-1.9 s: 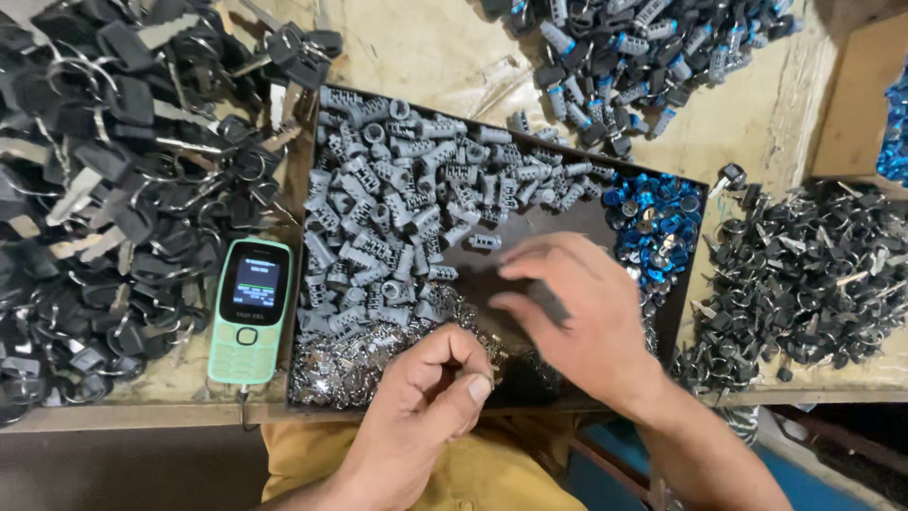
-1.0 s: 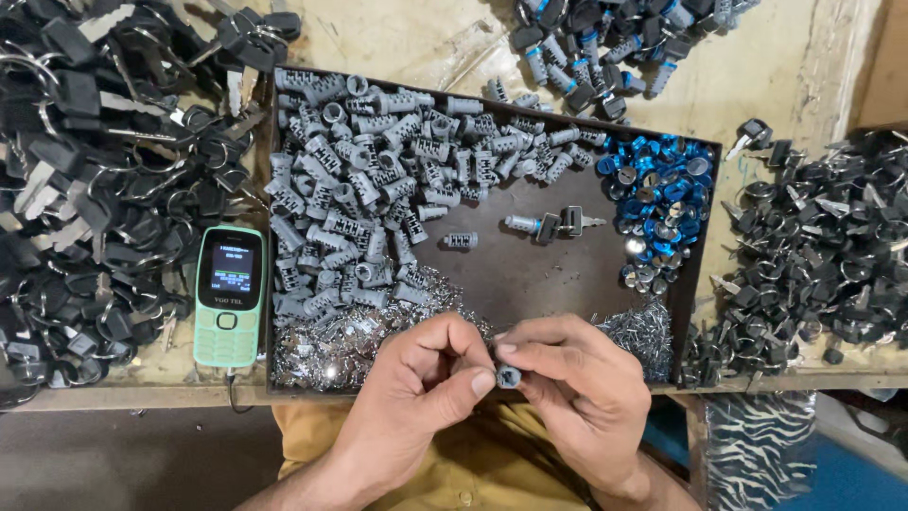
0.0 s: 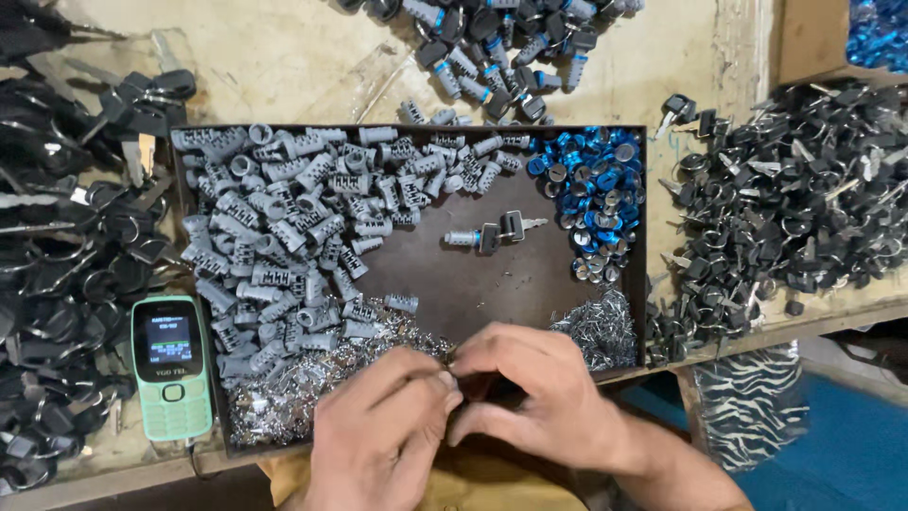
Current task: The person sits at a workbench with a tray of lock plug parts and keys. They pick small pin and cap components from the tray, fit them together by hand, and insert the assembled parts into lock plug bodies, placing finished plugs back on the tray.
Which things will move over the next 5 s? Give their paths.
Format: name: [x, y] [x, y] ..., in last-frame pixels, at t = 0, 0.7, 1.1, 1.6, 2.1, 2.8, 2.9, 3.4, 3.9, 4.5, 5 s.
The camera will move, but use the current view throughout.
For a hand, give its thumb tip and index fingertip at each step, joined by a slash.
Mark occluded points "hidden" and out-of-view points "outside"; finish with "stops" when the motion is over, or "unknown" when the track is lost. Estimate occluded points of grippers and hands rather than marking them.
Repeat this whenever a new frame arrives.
lock plug with pair of black keys: [492, 233] [492, 233] [492, 233] [492, 233] [492, 233] [491, 236] [528, 232] [486, 421] hidden hidden hidden
grey lock plug body: [472, 399] [476, 382] [480, 386] [485, 392] [462, 380] [436, 367] [433, 367] [448, 396] hidden hidden hidden
blue metal cap: hidden [487, 376] [488, 399] [490, 384] [490, 394] [440, 358] [436, 357] [456, 393] hidden hidden hidden
left hand: [448, 400]/[444, 390] [473, 399]/[464, 389] [486, 415]/[471, 405] [479, 411]/[467, 400] [480, 411]/[464, 409] [437, 359]/[441, 349] [427, 361]/[433, 349] [430, 396]/[453, 370] [372, 398]/[334, 364] [365, 406]/[352, 396] [380, 415]/[371, 405]
right hand: [452, 426]/[466, 370] [502, 389]/[499, 369] [500, 405]/[488, 384] [505, 398]/[495, 359] [502, 403]/[495, 379] [526, 237]/[516, 197] [529, 261]/[534, 224] [505, 414]/[492, 393] [592, 251]/[619, 194] [430, 374]/[404, 363] [433, 383]/[416, 356]

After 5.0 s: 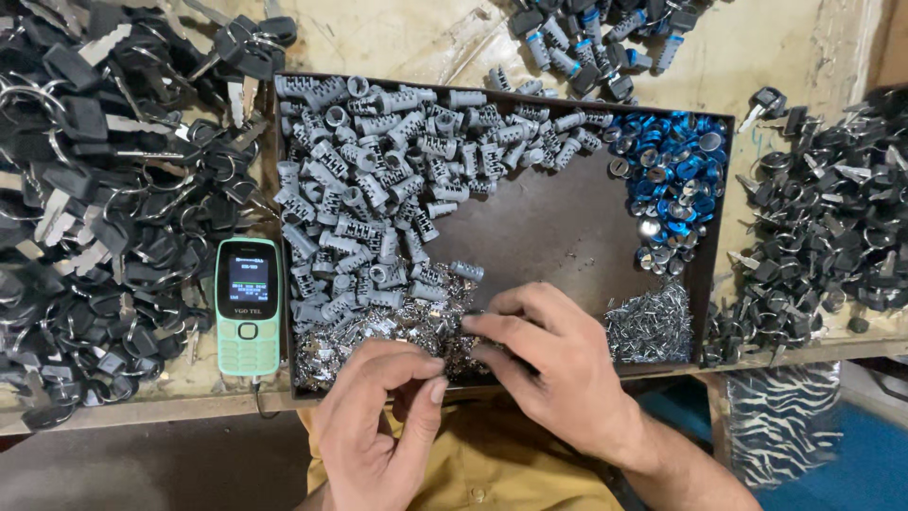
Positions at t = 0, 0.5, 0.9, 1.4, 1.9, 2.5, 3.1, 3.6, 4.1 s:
left hand: [436, 376]/[429, 365] [416, 387]/[402, 375] [477, 420]/[477, 414] [483, 401]/[472, 399] [484, 383]/[476, 383] [523, 381]/[516, 383] [511, 373]/[509, 373] [506, 382]/[504, 381] [533, 371]/[532, 375]
right hand: [486, 352]/[474, 323] [493, 346]/[471, 334] [500, 426]/[506, 414] [544, 323]/[562, 295] [569, 269]/[573, 263] [546, 380]/[546, 374] [640, 339]/[646, 302] [700, 327]/[704, 335] [551, 378]/[571, 370]

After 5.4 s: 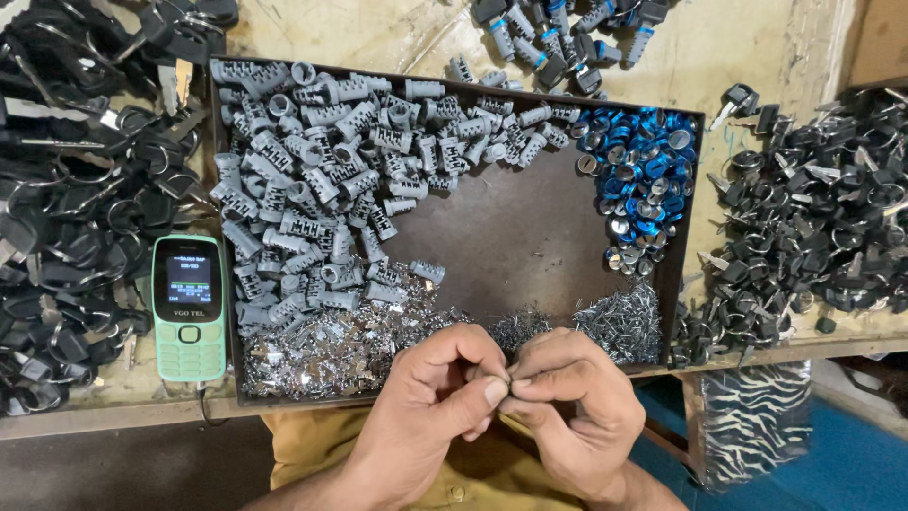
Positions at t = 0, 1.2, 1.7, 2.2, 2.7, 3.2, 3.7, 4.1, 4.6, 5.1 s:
grey lock plug body: [427, 271] [427, 271] [496, 346] [493, 375] [485, 374] [483, 365] [450, 369] [496, 362] [475, 364] [460, 365]
blue metal cap: hidden hidden hidden hidden hidden hidden hidden [504, 356] [482, 355] [463, 354]
left hand: [503, 385]/[495, 385] [428, 362]/[425, 364] [467, 363]/[460, 367] [477, 391]/[454, 383] [477, 386]/[445, 380] [462, 383]/[475, 360] [441, 372]/[442, 358] [478, 378]/[479, 364] [483, 379]/[492, 356] [457, 362]/[465, 342]
right hand: [505, 396]/[525, 385] [450, 284]/[445, 242] [505, 357]/[511, 323] [516, 368]/[489, 347] [518, 379]/[487, 354] [473, 382]/[497, 348] [588, 234]/[593, 219] [512, 370]/[511, 334] [482, 383]/[503, 353] [691, 242]/[704, 231]

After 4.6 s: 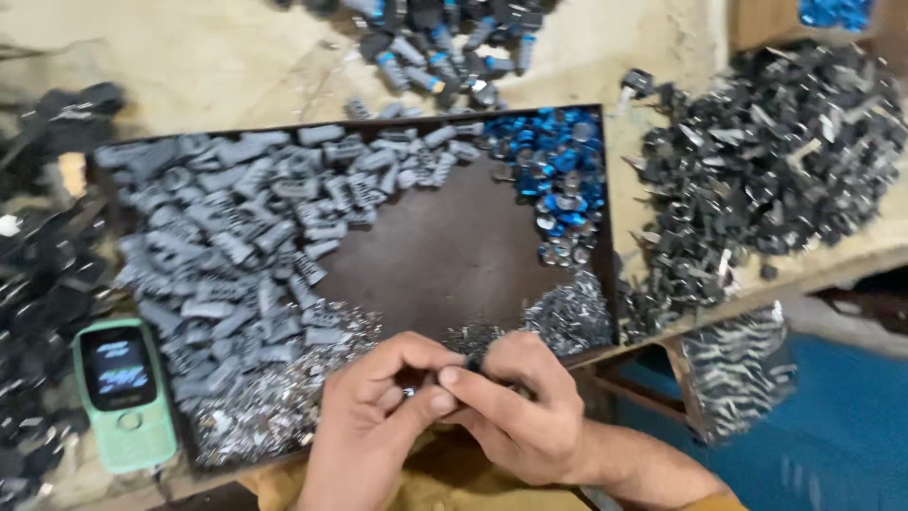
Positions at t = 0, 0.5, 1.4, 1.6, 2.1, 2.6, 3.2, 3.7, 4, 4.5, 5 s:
grey lock plug body: [434, 383] [427, 385] [417, 386] [415, 388] [417, 386] [420, 370] [413, 383] [411, 255] [405, 248] stops
blue metal cap: [442, 372] [427, 374] [418, 373] [416, 377] [418, 375] [427, 364] [420, 377] [421, 250] [411, 236] stops
pair of black-headed keys: hidden hidden hidden hidden hidden [581, 353] [470, 362] [454, 238] [427, 204] stops
left hand: [445, 396]/[449, 372] [420, 384]/[425, 363] [410, 380]/[419, 363] [407, 380]/[421, 363] [409, 381]/[420, 361] [424, 375]/[429, 353] [403, 379]/[410, 350] [357, 376]/[313, 345] [323, 414]/[309, 406] [388, 422]/[365, 404] [402, 424]/[396, 422]
right hand: [441, 402]/[448, 370] [623, 221]/[631, 209] [694, 198]/[698, 166] [666, 211]/[668, 169] [681, 107]/[686, 73] [583, 361]/[578, 350] [472, 368]/[478, 367] [439, 250]/[441, 230] [399, 349]/[373, 311] [401, 392]/[389, 381] [416, 421]/[414, 411]

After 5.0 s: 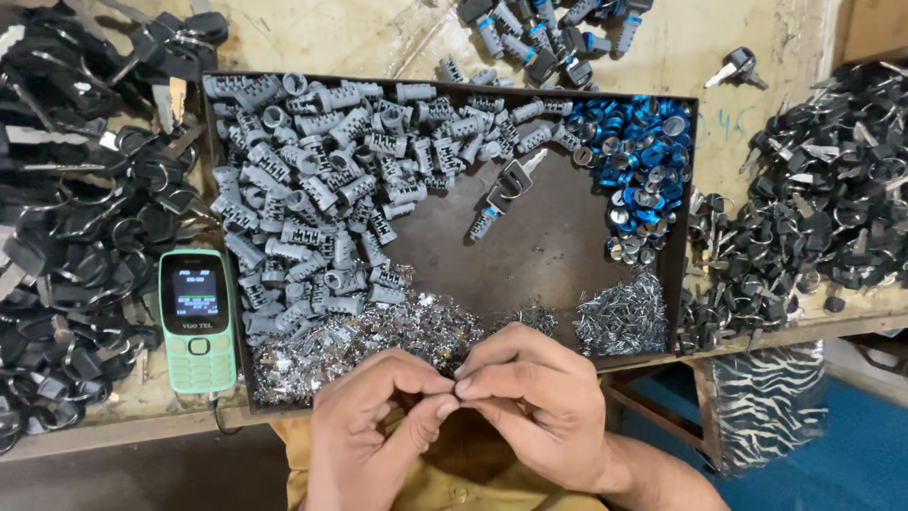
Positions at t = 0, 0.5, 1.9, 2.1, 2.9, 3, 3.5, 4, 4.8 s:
left hand: [449, 398]/[443, 396] [439, 392]/[438, 386] [462, 404]/[452, 399] [441, 394]/[427, 392] [463, 378]/[453, 383] [471, 374]/[460, 380] [471, 369]/[463, 374] [496, 361]/[490, 370] [490, 358]/[484, 368]
right hand: [466, 398]/[469, 387] [464, 392]/[464, 378] [492, 368]/[500, 342] [522, 284]/[523, 270] [512, 287]/[516, 276] [511, 291]/[518, 281] [508, 280]/[510, 266] [512, 368]/[521, 356] [523, 346]/[524, 327]

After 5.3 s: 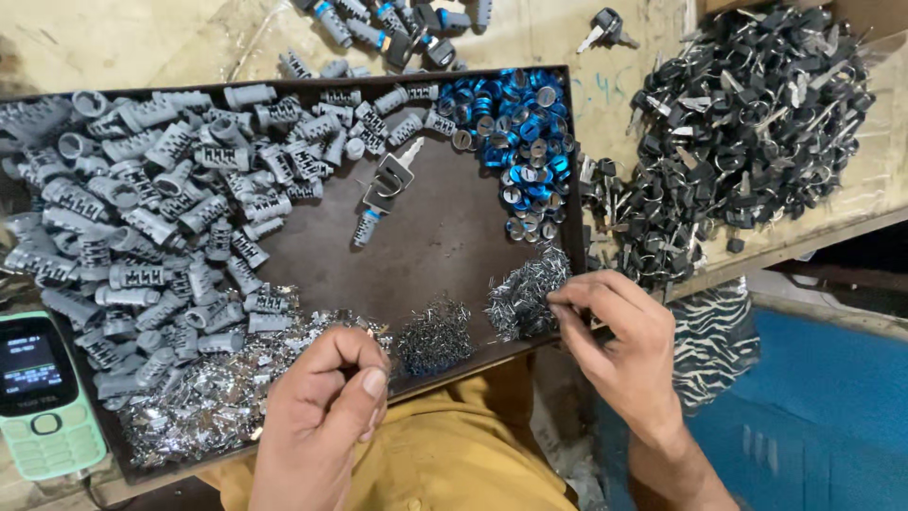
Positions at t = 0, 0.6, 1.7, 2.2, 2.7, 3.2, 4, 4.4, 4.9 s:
grey lock plug body: hidden hidden hidden [339, 303] [422, 360] [418, 378] [386, 362] [358, 388] [401, 363]
blue metal cap: hidden hidden hidden hidden hidden hidden hidden [473, 149] [424, 354]
left hand: [379, 375]/[381, 373] [403, 348]/[410, 361] [375, 350]/[374, 363] [341, 351]/[339, 360] [390, 366]/[388, 377] [404, 386]/[387, 392] [383, 375]/[372, 363] [365, 387]/[356, 373] [409, 379]/[389, 374]
right hand: [564, 312]/[563, 296] [422, 357]/[433, 346] [411, 270]/[424, 236] [356, 317]/[343, 283] [427, 357]/[422, 338] [412, 377]/[422, 354] [397, 399]/[409, 346] [489, 162]/[485, 144] [435, 367]/[422, 339]

